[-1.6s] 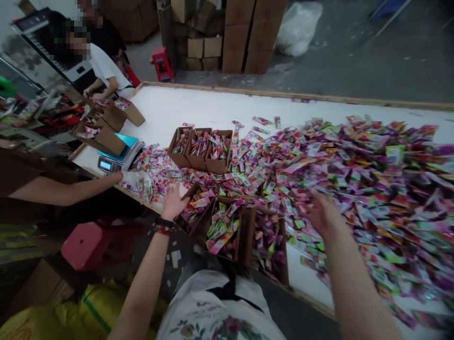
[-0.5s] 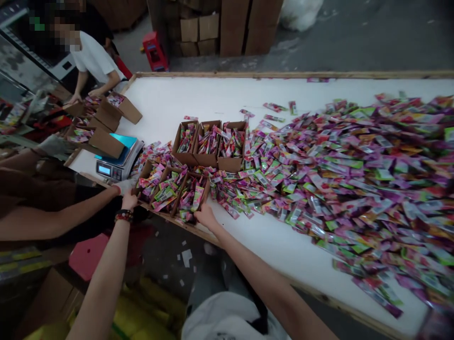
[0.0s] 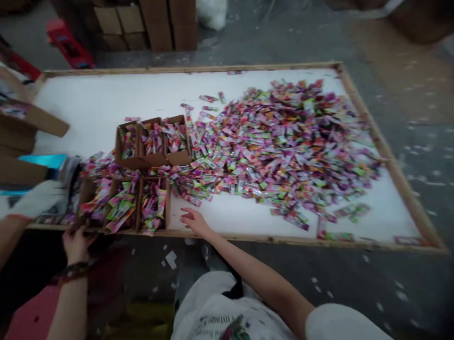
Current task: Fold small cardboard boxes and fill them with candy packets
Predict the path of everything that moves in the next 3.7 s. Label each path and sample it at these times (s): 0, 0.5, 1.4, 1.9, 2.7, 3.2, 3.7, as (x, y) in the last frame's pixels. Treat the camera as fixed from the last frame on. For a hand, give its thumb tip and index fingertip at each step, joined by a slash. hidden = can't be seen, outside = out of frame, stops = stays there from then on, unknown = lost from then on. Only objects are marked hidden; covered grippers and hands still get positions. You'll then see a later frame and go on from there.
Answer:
small cardboard box of candy: (94, 201) (75, 185) hidden hidden hidden hidden hidden
small cardboard box of candy: (176, 140) (176, 140) (176, 140) (177, 141) (149, 137) stops
small cardboard box of candy: (152, 142) (152, 142) (152, 142) (154, 142) (123, 137) (129, 130) (129, 130)
left hand: (86, 226)/(82, 221) (194, 231)/(192, 226) (219, 172)/(224, 163) (160, 155)/(151, 151) (128, 152)/(125, 152) (211, 185)/(206, 181) (248, 225)/(241, 216)
right hand: (180, 218)/(179, 209) (240, 210)/(227, 201) (229, 182)/(223, 175) (181, 139)/(185, 131) (150, 139)/(154, 135) (224, 171)/(218, 169) (253, 128)/(245, 122)

